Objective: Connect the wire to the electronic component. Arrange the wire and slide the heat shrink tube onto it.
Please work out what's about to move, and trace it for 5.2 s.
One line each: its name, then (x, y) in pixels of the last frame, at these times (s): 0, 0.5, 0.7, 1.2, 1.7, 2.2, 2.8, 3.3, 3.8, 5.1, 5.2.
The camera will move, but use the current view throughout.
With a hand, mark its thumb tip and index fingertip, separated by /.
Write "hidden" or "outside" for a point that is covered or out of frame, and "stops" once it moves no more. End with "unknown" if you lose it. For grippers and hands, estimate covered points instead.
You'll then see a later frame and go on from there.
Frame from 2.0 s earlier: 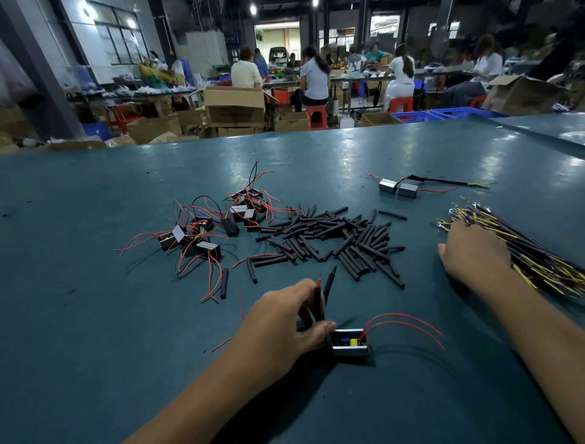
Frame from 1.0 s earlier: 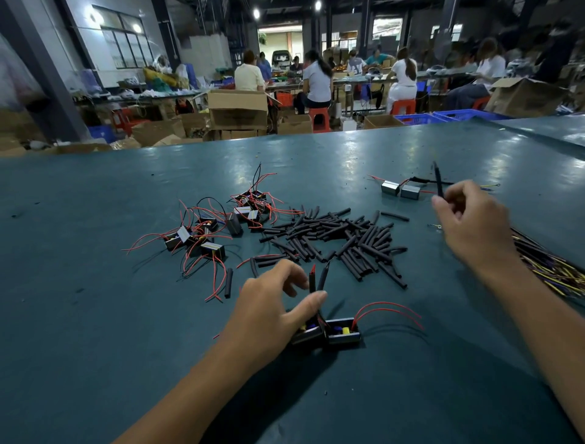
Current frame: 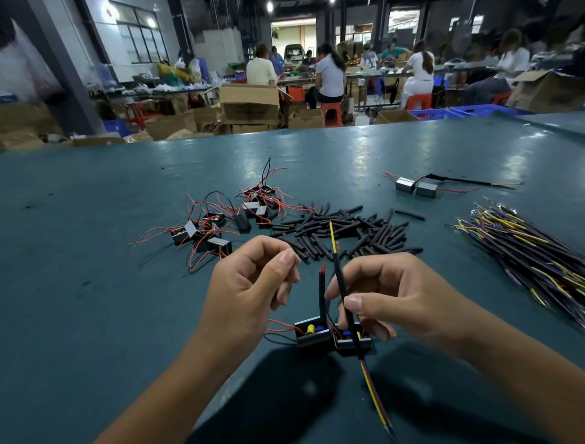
black-sleeved cable with yellow and blue wires: (350, 320) (355, 333) (350, 328) (363, 305) (357, 301) (363, 280) (343, 273) (340, 271) (336, 286) (338, 272) (339, 270)
left hand: (289, 254)/(297, 268) (305, 261)/(313, 260) (319, 278)/(322, 274) (322, 275)/(313, 284) (313, 273)/(307, 283) (310, 273)/(306, 283) (319, 276)/(319, 282) (321, 278)/(316, 284) (316, 282)/(304, 289) (324, 280)/(322, 292) (324, 276)/(324, 288)
right hand: (343, 301)/(330, 297) (343, 315)/(325, 314) (340, 312)/(319, 314) (344, 282)/(337, 291) (340, 292)/(339, 299) (349, 278)/(349, 281) (343, 277)/(346, 282) (339, 277)/(344, 280) (330, 295)/(337, 290) (338, 279)/(338, 285) (339, 276)/(340, 284)

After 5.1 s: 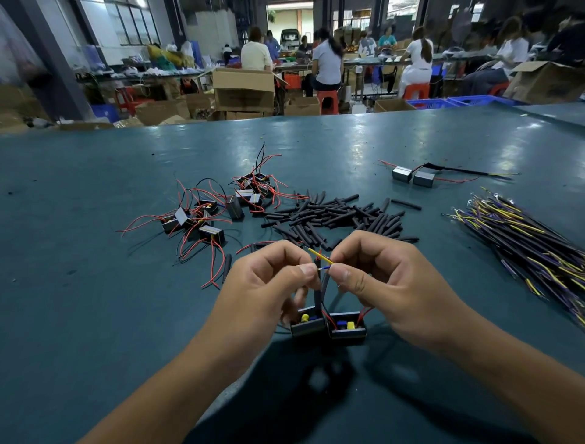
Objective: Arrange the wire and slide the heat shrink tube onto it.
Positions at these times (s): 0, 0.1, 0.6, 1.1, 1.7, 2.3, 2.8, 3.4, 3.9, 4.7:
black-sleeved cable with yellow and blue wires: (331, 264) (332, 261) (331, 270) (348, 274) (349, 272) (396, 218) (367, 256) (333, 273) (334, 271) (332, 291)
left hand: (316, 271)/(314, 284) (316, 268)/(316, 280) (313, 281)/(315, 292) (320, 282)/(326, 287) (334, 282)/(336, 276) (278, 266)/(290, 274) (294, 263)/(294, 263) (327, 274)/(326, 277) (318, 278)/(318, 286) (323, 283)/(326, 276)
right hand: (330, 270)/(331, 277) (332, 268)/(333, 276) (327, 278)/(326, 282) (339, 282)/(334, 288) (335, 281)/(339, 286) (379, 229)/(387, 238) (357, 253)/(345, 263) (337, 276)/(332, 284) (334, 277)/(334, 278) (334, 286)/(332, 291)

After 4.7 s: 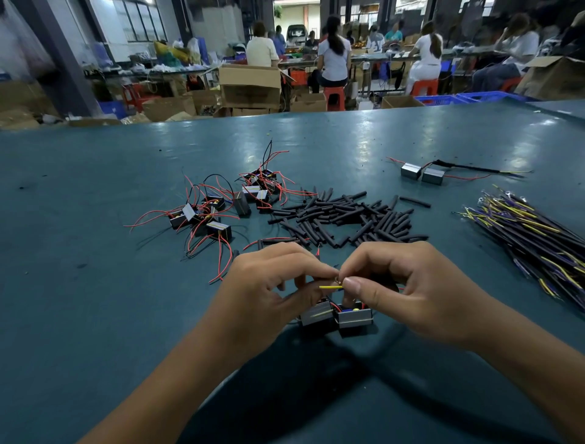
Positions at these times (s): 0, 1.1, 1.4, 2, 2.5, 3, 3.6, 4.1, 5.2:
black-sleeved cable with yellow and blue wires: (342, 287) (357, 301) (364, 290) (363, 273) (365, 266) (365, 269) (367, 267) (396, 307) (388, 298)
left hand: (332, 279)/(335, 272) (322, 304)/(326, 303) (322, 283)/(314, 293) (346, 280)/(342, 290) (334, 274)/(336, 262) (335, 272)/(335, 280) (336, 279)/(339, 276) (343, 282)/(336, 290) (347, 275)/(348, 271)
right hand: (344, 282)/(341, 288) (336, 314)/(340, 307) (337, 292)/(340, 293) (337, 269)/(350, 282) (343, 263)/(350, 280) (340, 268)/(352, 286) (345, 266)/(359, 284) (344, 284)/(359, 298) (346, 269)/(353, 282)

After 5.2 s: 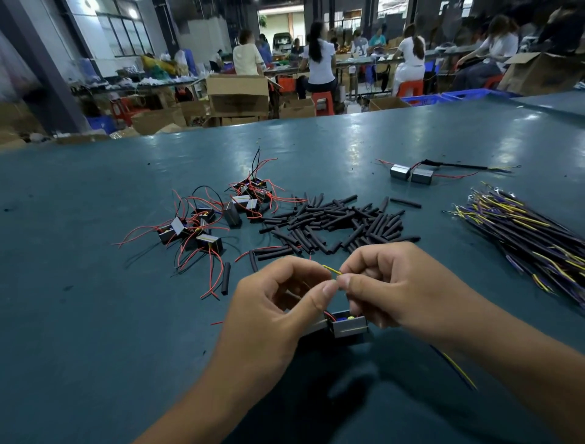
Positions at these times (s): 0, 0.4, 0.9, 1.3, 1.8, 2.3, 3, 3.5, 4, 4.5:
black-sleeved cable with yellow and blue wires: (379, 307) (388, 313) (388, 288) (372, 291) (370, 298) (371, 293) (365, 290) (338, 293) (355, 285) (350, 279)
small black electronic module with red leads: (315, 327) (315, 327) (315, 327) (311, 335) (306, 331) (303, 322) (308, 323) (302, 320) (315, 329) (313, 329)
left hand: (337, 286)/(338, 282) (328, 281)/(328, 285) (327, 284)/(320, 300) (324, 325)/(310, 307) (319, 335)/(307, 312) (317, 329)/(312, 313) (321, 328)/(312, 315) (325, 324)/(313, 307) (319, 294)/(322, 280) (323, 286)/(321, 286)
right hand: (336, 278)/(344, 292) (333, 279)/(340, 295) (346, 259)/(350, 269) (346, 326)/(347, 303) (344, 334)/(355, 311) (342, 321)/(361, 306) (335, 318)/(341, 298) (307, 303)/(313, 301) (319, 296)/(327, 298) (335, 290)/(341, 271)

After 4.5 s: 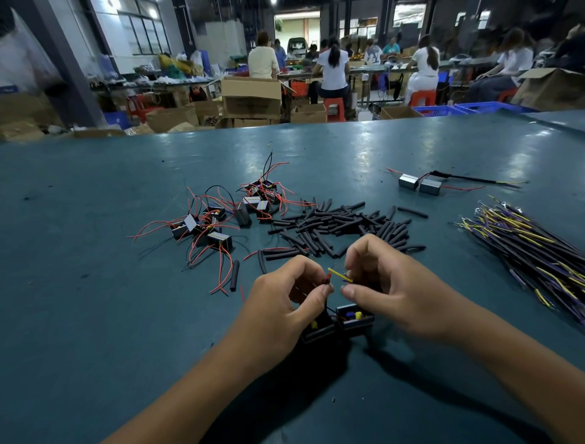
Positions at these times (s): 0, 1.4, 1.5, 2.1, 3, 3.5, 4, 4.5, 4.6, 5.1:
black-sleeved cable with yellow and blue wires: (356, 282) (370, 299) (371, 301) (380, 310) (365, 308) (362, 299) (356, 291) (351, 293) (349, 293) (338, 299)
left hand: (330, 288)/(328, 288) (330, 290)/(327, 288) (331, 289)/(328, 288) (331, 288)/(326, 287) (329, 287)/(329, 290) (329, 286)/(330, 280) (323, 275)/(321, 273) (325, 275)/(315, 285) (319, 278)/(312, 286) (316, 284)/(302, 295)
right hand: (342, 292)/(349, 274) (347, 276)/(340, 274) (342, 278)/(336, 273) (351, 269)/(339, 268) (329, 277)/(330, 277) (330, 279)/(331, 278) (330, 282)/(327, 284) (326, 287)/(323, 289) (323, 288)/(319, 291) (317, 298)/(315, 295)

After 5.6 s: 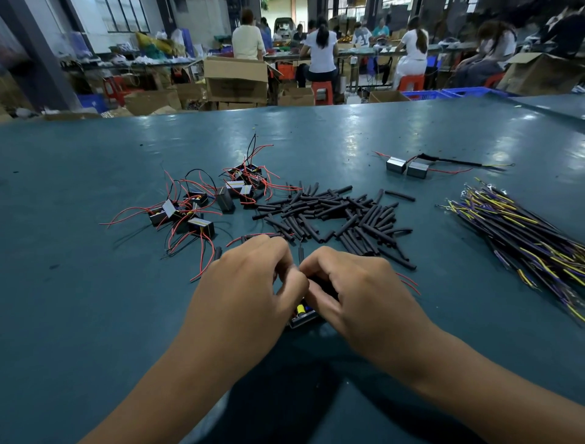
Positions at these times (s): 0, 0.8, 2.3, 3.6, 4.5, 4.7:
left hand: (296, 270)/(284, 285) (293, 282)/(295, 274) (287, 288)/(278, 304) (304, 281)/(288, 293) (297, 271)/(287, 280) (290, 278)/(295, 274)

